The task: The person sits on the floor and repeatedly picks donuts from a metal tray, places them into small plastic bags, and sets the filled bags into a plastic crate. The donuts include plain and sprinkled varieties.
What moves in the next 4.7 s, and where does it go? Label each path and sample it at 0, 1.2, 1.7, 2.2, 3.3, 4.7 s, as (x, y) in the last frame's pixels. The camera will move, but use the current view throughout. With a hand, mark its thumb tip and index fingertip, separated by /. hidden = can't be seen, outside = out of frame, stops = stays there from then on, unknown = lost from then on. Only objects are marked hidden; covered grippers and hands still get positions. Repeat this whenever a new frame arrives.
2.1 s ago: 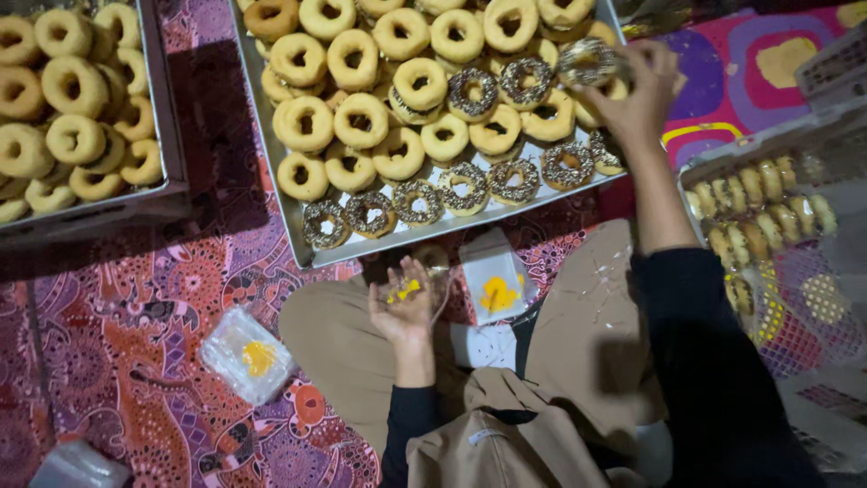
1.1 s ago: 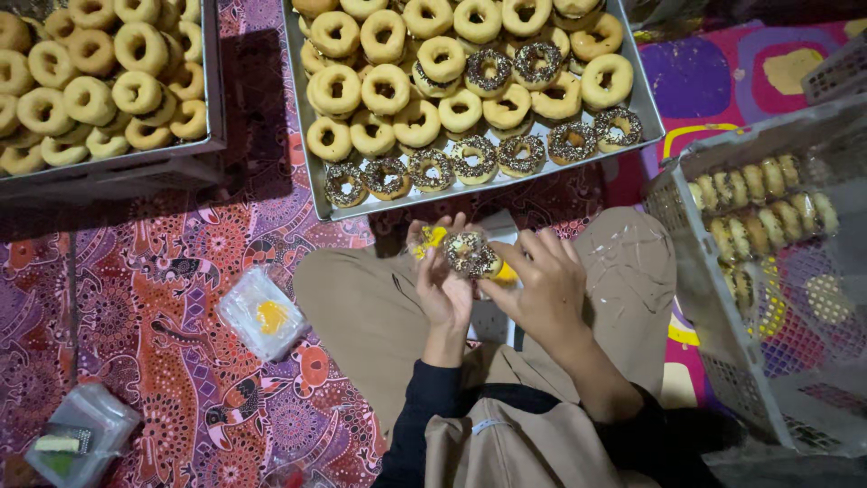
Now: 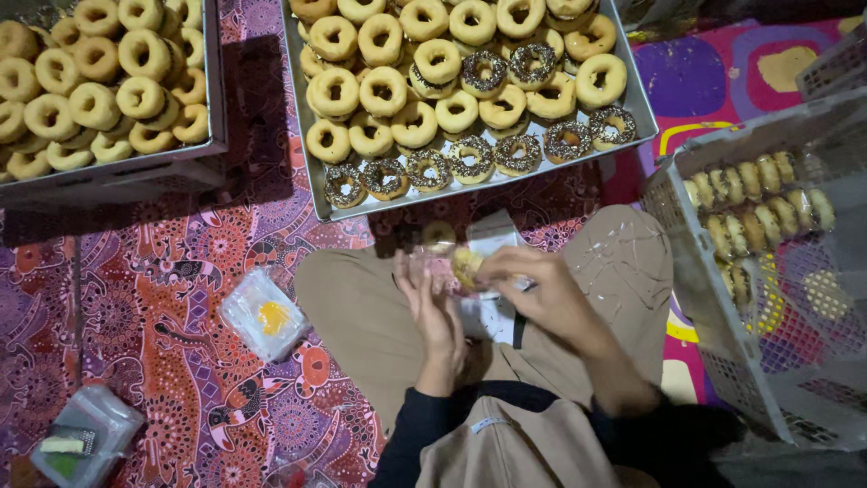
sprinkled donut: (465, 266) (402, 256) (436, 240) stops
sprinkled donut: (531, 64) (531, 64) (531, 64) (531, 64) (441, 238) (475, 283)
clear bag with yellow logo: (454, 267) (405, 257) (436, 241) stops
clear bag with yellow logo: (496, 253) (496, 253) (492, 256) (516, 205) (430, 229) (473, 284)
left hand: (437, 270)/(426, 243) (372, 243)/(368, 247) (414, 229)/(398, 232) (518, 247)/(514, 222) (409, 231)/(416, 207) (471, 298)/(462, 291)
right hand: (483, 287)/(478, 275) (417, 252)/(416, 250) (487, 249)/(487, 233) (540, 231)/(520, 220) (451, 260)/(463, 221) (492, 210)/(471, 190)

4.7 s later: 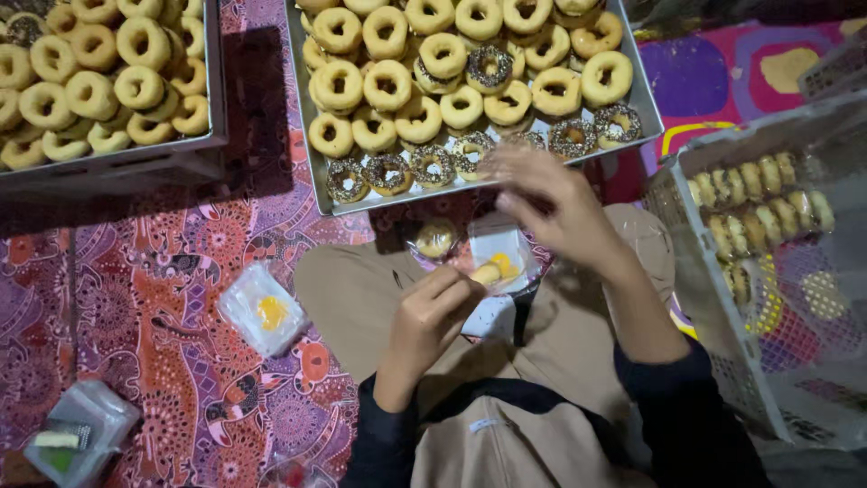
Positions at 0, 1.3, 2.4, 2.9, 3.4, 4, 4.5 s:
sprinkled donut: (435, 240) (435, 240) (383, 316) (453, 314) (808, 275) (769, 266) (769, 266)
sprinkled donut: (485, 275) (392, 250) (380, 290) (457, 288) (832, 262) (795, 255) (795, 255)
bagged donut: hidden hidden (388, 331) (460, 333) (793, 282) (750, 269) (750, 269)
clear bag with yellow logo: (435, 240) (435, 240) (384, 314) (458, 311) (817, 270) (782, 265) (782, 265)
clear bag with yellow logo: (485, 275) (392, 252) (380, 292) (456, 289) (832, 262) (795, 255) (795, 255)
left hand: (483, 289)/(475, 282) (372, 258)/(367, 258) (419, 332)/(345, 274) (489, 333)/(455, 282) (592, 291)/(589, 244) (535, 273)/(536, 248) (524, 279)/(527, 258)
right hand: (507, 201)/(486, 180) (414, 262)/(419, 266) (398, 336)/(390, 274) (476, 323)/(475, 267) (795, 269)/(849, 250) (802, 251)/(839, 243) (770, 272)/(735, 265)

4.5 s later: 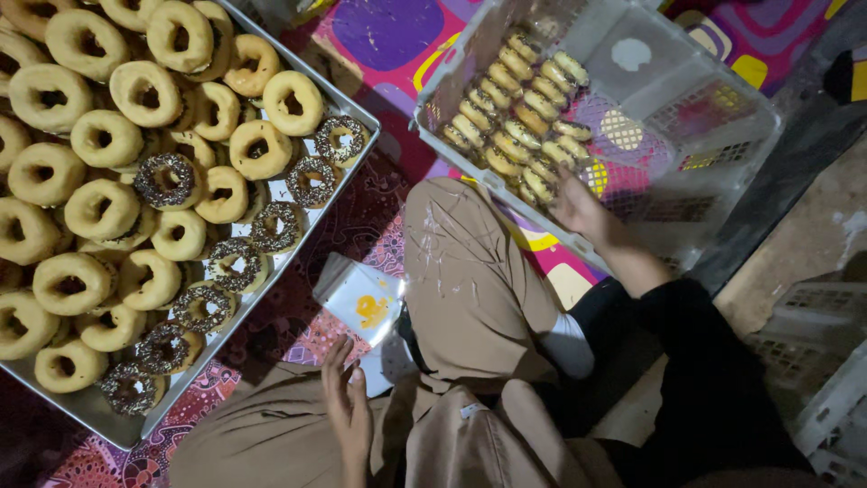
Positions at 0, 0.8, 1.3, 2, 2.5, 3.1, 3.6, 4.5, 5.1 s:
sprinkled donut: (167, 180) (167, 180) (167, 180) (167, 180) (167, 180) (167, 180) (167, 180) (161, 187) (240, 455)
clear bag with yellow logo: (360, 300) (360, 300) (360, 300) (360, 300) (360, 300) (343, 320) (348, 318) (174, 481) (200, 445)
left hand: (356, 369)/(347, 343) (370, 369)/(364, 345) (372, 366)/(363, 342) (355, 372)/(345, 353) (370, 340)/(344, 323) (297, 328)/(286, 321) (290, 373)/(270, 366) outside (167, 482)/(164, 449)
right hand: (563, 161)/(539, 166) (535, 201)/(550, 177) (572, 154)/(585, 157) (546, 162)/(554, 148) (329, 307)/(325, 298) (327, 331)/(319, 327) (342, 325)/(344, 325) (144, 236)/(181, 177) (259, 470)/(227, 430)

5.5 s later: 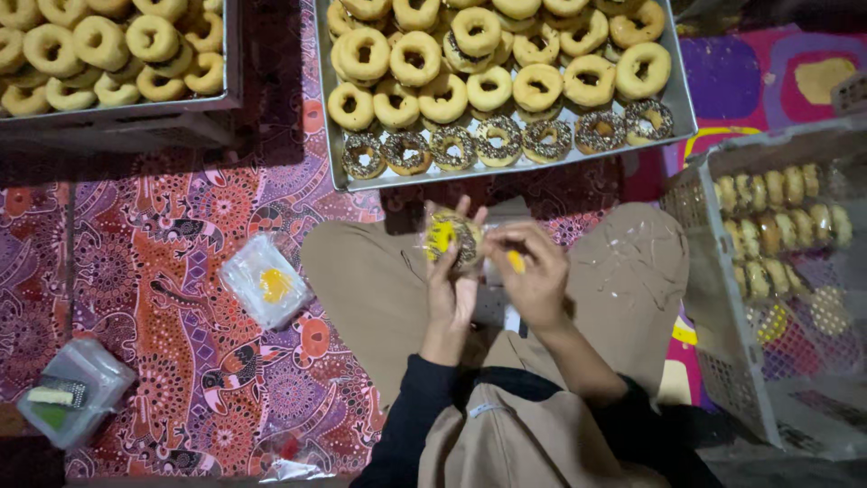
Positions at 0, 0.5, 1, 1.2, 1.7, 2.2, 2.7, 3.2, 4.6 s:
sprinkled donut: (454, 240) (514, 285) (477, 280) (436, 282) (408, 242) (443, 226) (451, 218) stops
pale donut with sprinkled side: (475, 31) (475, 31) (475, 31) hidden hidden hidden hidden (491, 26) (515, 353)
clear bag with yellow logo: (450, 240) (513, 285) (479, 283) (436, 282) (408, 242) (443, 226) (451, 218) stops
clear bag with yellow logo: (512, 241) (512, 241) (512, 241) (512, 241) (512, 241) (512, 243) (521, 210) (388, 208) (514, 351)
left hand: (441, 245)/(417, 211) (498, 322)/(493, 307) (473, 314)/(472, 295) (413, 272)/(408, 266) (380, 222)/(375, 231) (426, 220)/(418, 228) (548, 240)/(553, 233) (352, 211)/(361, 204) (486, 281)/(488, 273)
right hand: (496, 246)/(495, 231) (535, 318)/(523, 296) (535, 282)/(525, 267) (580, 236)/(580, 224) (425, 221)/(425, 223) (507, 242)/(515, 229) (536, 252)/(525, 237) (466, 48)/(497, 24) (526, 313)/(523, 289)

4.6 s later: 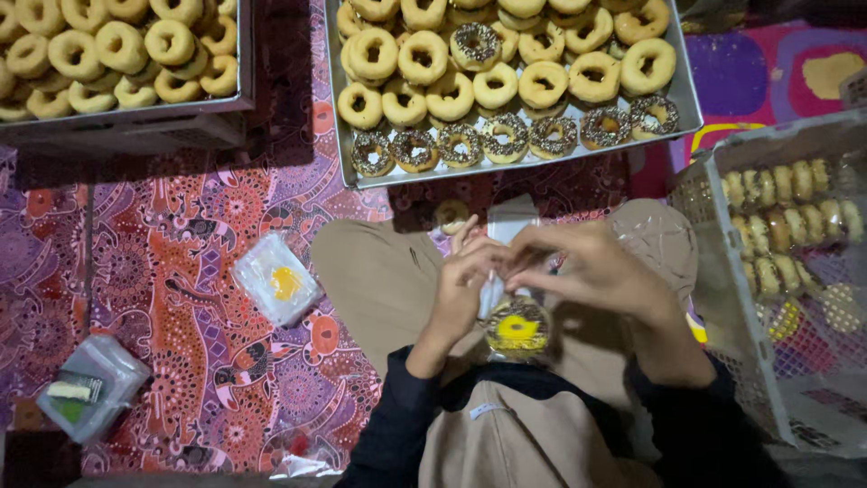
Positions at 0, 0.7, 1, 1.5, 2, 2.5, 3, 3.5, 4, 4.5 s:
pale donut with sprinkled side: (518, 329) (491, 268) (447, 274) (424, 246) (452, 209) stops
sprinkled donut: (475, 46) (475, 46) (475, 46) (475, 46) (475, 46) (475, 46) (465, 115) (410, 208) (535, 309) (489, 270)
clear bag with yellow logo: (516, 323) (488, 269) (446, 264) (424, 246) (452, 209) stops
clear bag with yellow logo: (513, 233) (513, 233) (513, 233) (513, 233) (509, 231) (447, 206) (375, 198) (410, 209) (534, 306) (489, 270)
left hand: (488, 263)/(490, 254) (475, 298)/(471, 286) (409, 218)/(412, 216) (406, 240)/(390, 233) (485, 217)/(474, 210) (412, 202)/(419, 192) (338, 196)/(351, 182) (411, 209)/(388, 173) (501, 292)/(497, 277) (478, 298)/(469, 283)
right hand: (528, 291)/(525, 267) (573, 223)/(567, 213) (488, 261)/(478, 228) (462, 253)/(467, 256) (516, 245)/(511, 244) (480, 237)/(454, 213) (484, 145)/(493, 116) (464, 234)/(459, 215) (544, 276)/(531, 256) (570, 232)/(566, 216)

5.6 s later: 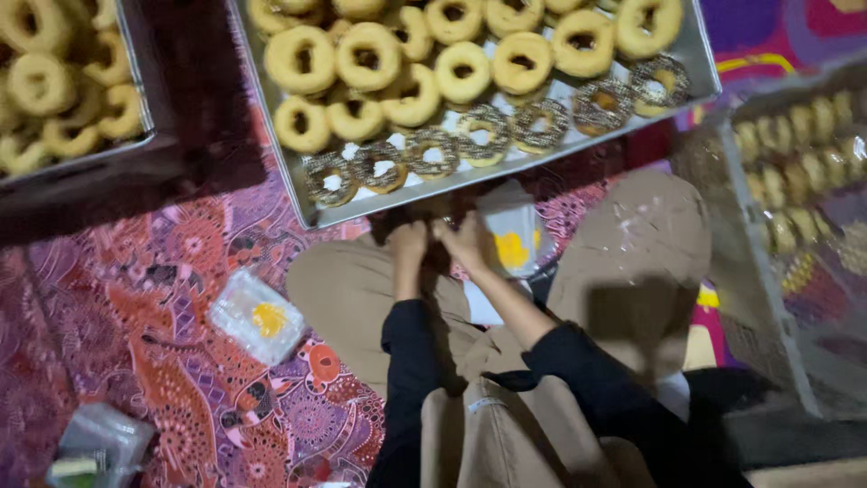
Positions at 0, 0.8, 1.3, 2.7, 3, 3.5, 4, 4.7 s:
pale donut with sprinkled side: (440, 225) outside hidden hidden hidden hidden hidden hidden
pale donut with sprinkled side: (367, 57) (367, 57) (367, 57) (367, 57) (345, 72) (437, 246) (382, 303) (456, 388)
clear bag with yellow logo: (440, 225) outside hidden hidden hidden hidden hidden hidden
clear bag with yellow logo: (511, 237) (511, 237) (511, 237) (432, 286) (340, 293) (358, 254) (391, 303) (458, 363)
left hand: (419, 213)/(414, 226) (535, 257)/(528, 232) (475, 265)/(461, 251) (376, 282)/(388, 251) (299, 292)/(304, 279) (324, 263)/(339, 245) (372, 304)/(357, 257) (457, 439)/(443, 445)
right hand: (435, 222)/(466, 216) (850, 192)/outside unknown

